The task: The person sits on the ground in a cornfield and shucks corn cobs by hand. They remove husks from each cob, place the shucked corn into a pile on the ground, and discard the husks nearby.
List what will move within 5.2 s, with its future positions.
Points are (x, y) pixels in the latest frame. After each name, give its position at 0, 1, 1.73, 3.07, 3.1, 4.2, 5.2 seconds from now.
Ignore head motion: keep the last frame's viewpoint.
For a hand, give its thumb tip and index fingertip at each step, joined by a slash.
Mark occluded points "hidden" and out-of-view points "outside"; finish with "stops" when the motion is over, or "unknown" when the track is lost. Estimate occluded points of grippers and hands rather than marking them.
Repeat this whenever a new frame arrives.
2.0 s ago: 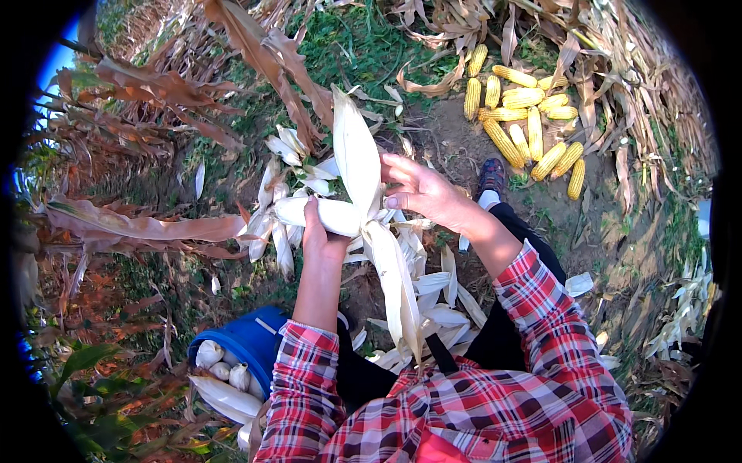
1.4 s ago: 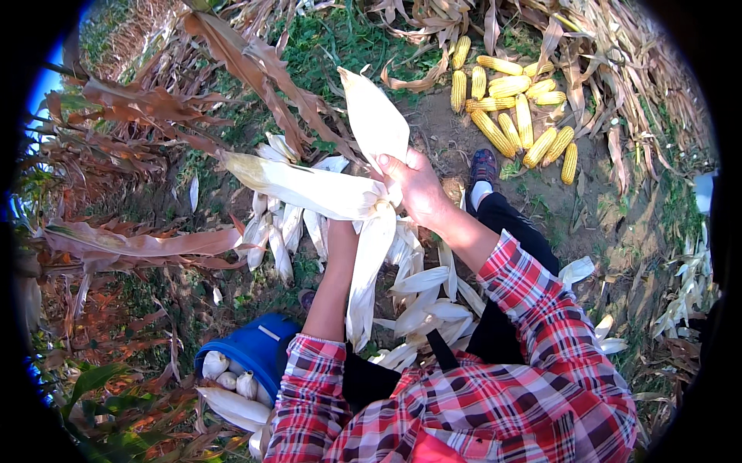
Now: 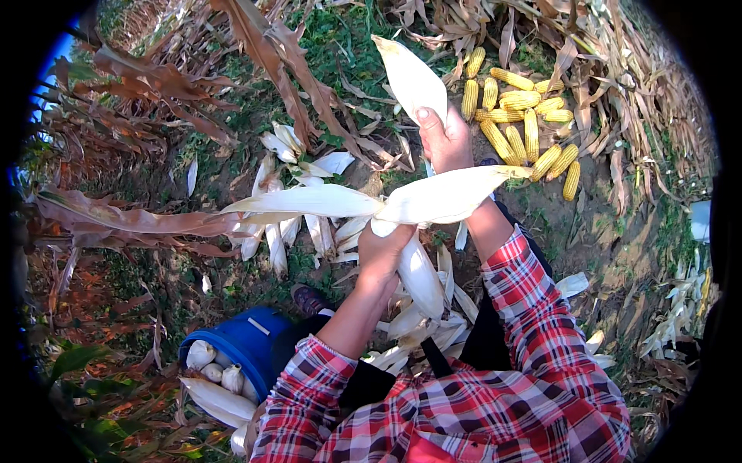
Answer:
corn cob: (412, 266) (417, 266) (405, 264) (391, 267) (392, 269) (327, 215) (386, 197)
bunch of pale corn husks: (417, 90) (473, 81) (377, 114) (388, 149) (388, 151) hidden hidden
left hand: (410, 217)/(402, 208) (425, 232)/(418, 200) (422, 241)/(419, 221) (412, 275)/(401, 240) (411, 277)/(401, 244) (266, 193)/(287, 182) (379, 196)/(395, 190)
right hand: (422, 114)/(420, 105) (464, 91)/(454, 99) (395, 138)/(397, 154) (395, 177)/(402, 188) (395, 181)/(402, 191) (393, 301)/(378, 270) (396, 133)/(376, 138)

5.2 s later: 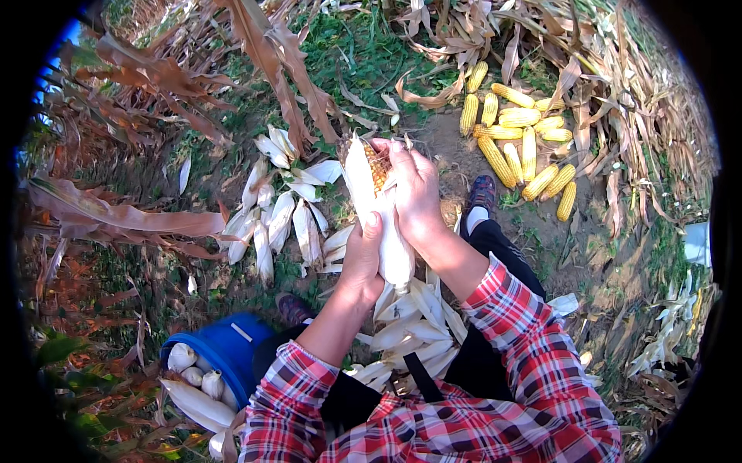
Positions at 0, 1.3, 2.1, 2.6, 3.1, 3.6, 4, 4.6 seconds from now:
corn cob: (380, 211) (358, 216) (357, 230) (353, 235) (414, 181) (395, 181) (342, 245) (360, 265)
bunch of pale corn husks: hidden hidden hidden hidden (316, 224) (312, 191) (287, 168) (325, 175)
left hand: (373, 210)/(390, 203) (329, 196)/(344, 194) (318, 177)/(337, 175) (311, 192)/(330, 191) (255, 198)/(271, 198) (340, 205)/(357, 207) (335, 208)/(340, 205) (371, 234)/(356, 209)
right hand: (396, 145)/(375, 149) (353, 250)/(353, 216) (355, 268)/(349, 231) (352, 265)/(352, 231) (426, 165)/(419, 164) (388, 201)/(399, 163) (357, 257)/(361, 214) (362, 238)/(349, 230)

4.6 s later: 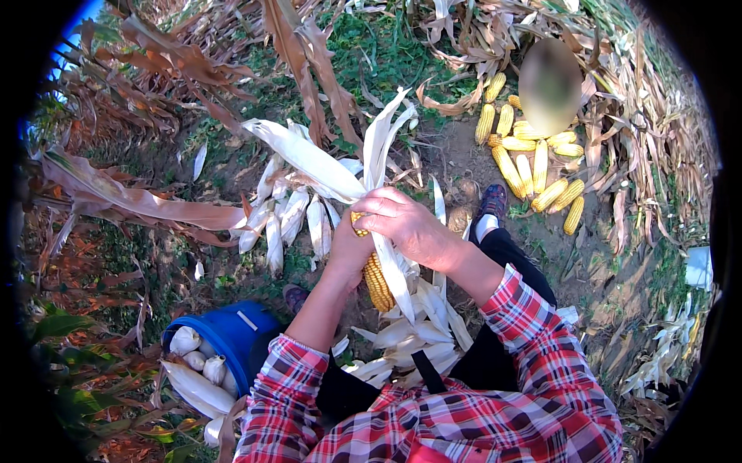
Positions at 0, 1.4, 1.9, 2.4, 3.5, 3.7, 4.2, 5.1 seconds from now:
corn cob: (373, 260) (393, 272) (400, 274) (385, 263) (415, 259) (408, 268) (399, 273) (422, 267)
bunch of pale corn husks: (348, 171) (361, 183) (430, 161) (384, 146) (439, 111) (402, 131) (350, 172) (442, 121)
left hand: (387, 231)/(373, 207) (412, 242)/(406, 231) (412, 242)/(410, 232) (405, 243)/(394, 219) (434, 228)/(423, 206) (426, 234)/(412, 216) (411, 240)/(393, 218) (430, 232)/(434, 235)
right hand: (380, 234)/(368, 224) (381, 200)/(381, 196) (435, 146)/(440, 153) (380, 190)/(374, 175) (433, 136)/(421, 145) (404, 156)/(405, 152) (365, 213)/(380, 166) (429, 150)/(430, 155)

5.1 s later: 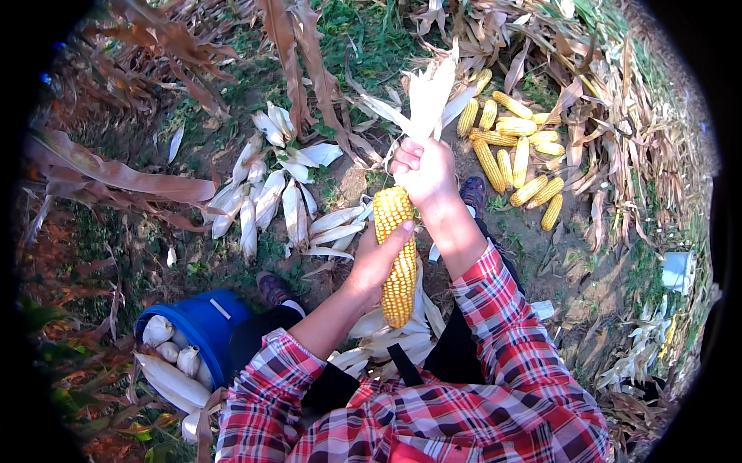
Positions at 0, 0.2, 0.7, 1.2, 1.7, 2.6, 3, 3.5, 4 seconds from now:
corn cob: (397, 257) (388, 230) (279, 196) (300, 212) (366, 218) (569, 212) stops
corn cob: (296, 215) (296, 215) (296, 215) (296, 215) (296, 215) (296, 215) (296, 215) (296, 215) (304, 178)
bunch of pale corn husks: (427, 110) (431, 108) (517, 193) (473, 446) hidden hidden hidden hidden hidden
left hand: (408, 221)/(412, 225) (385, 195)/(384, 193) (250, 168)/(272, 168) (293, 189)/(311, 190) (364, 211)/(375, 203) (388, 210)/(389, 205) (359, 221)/(354, 216) (297, 242)/(287, 242) (307, 240)/(297, 242)
right hand: (411, 138)/(412, 143) (420, 124)/(416, 130) (513, 234)/(544, 215) (471, 424)/(478, 417) (379, 258)/(409, 216) (531, 200)/(529, 203) (405, 244)/(405, 224) (395, 294)/(387, 270) (393, 295)/(385, 274)

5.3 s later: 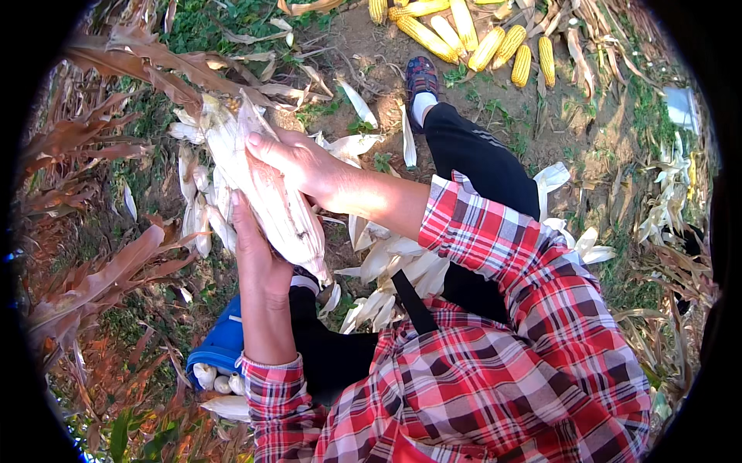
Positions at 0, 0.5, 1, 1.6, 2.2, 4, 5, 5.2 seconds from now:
corn cob: (269, 191) (221, 238) (160, 252) (150, 257) (124, 233) (165, 255) (152, 313) (199, 332)
left hand: (236, 194)/(269, 176) (259, 180)/(296, 160) (202, 188)/(229, 168) (161, 219)/(183, 189) (178, 199)/(210, 162) (173, 200)/(200, 179) (179, 224)/(191, 209) (225, 212)/(245, 196)
right hand: (251, 140)/(235, 150) (276, 136)/(270, 136) (268, 136)/(264, 149) (305, 311)/(321, 285) (272, 199)/(273, 171) (273, 126)/(272, 129) (242, 275)/(212, 199) (232, 282)/(227, 257)

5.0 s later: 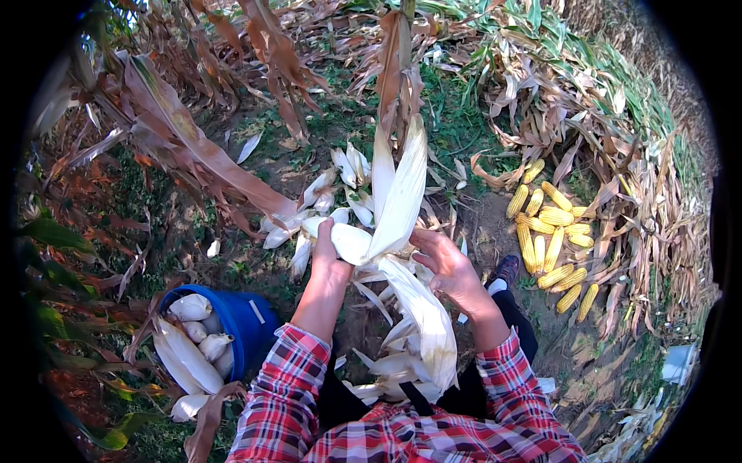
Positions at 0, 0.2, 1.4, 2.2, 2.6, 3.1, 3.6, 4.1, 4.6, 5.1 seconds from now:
corn cob: (342, 240) (367, 277) (418, 342) (432, 355) (434, 350) (420, 363) (422, 365) (430, 379) (417, 365) (429, 379)
left hand: (331, 217)/(343, 217) (368, 244)/(382, 249) (443, 326)/(425, 302) (449, 331)/(440, 304) (455, 337)/(441, 310) (434, 364)/(429, 330) (439, 368)/(430, 333) (444, 381)/(436, 364) (432, 378)/(427, 348) (445, 382)/(433, 374)
right hand: (432, 279)/(420, 235) (379, 281)/(376, 267) (476, 247)/(452, 251) (460, 244)/(451, 233) (482, 257)/(468, 250) (460, 324)/(449, 314) (450, 316)/(447, 313) (477, 322)/(465, 320) (476, 317)/(470, 310) (489, 308)/(487, 313)

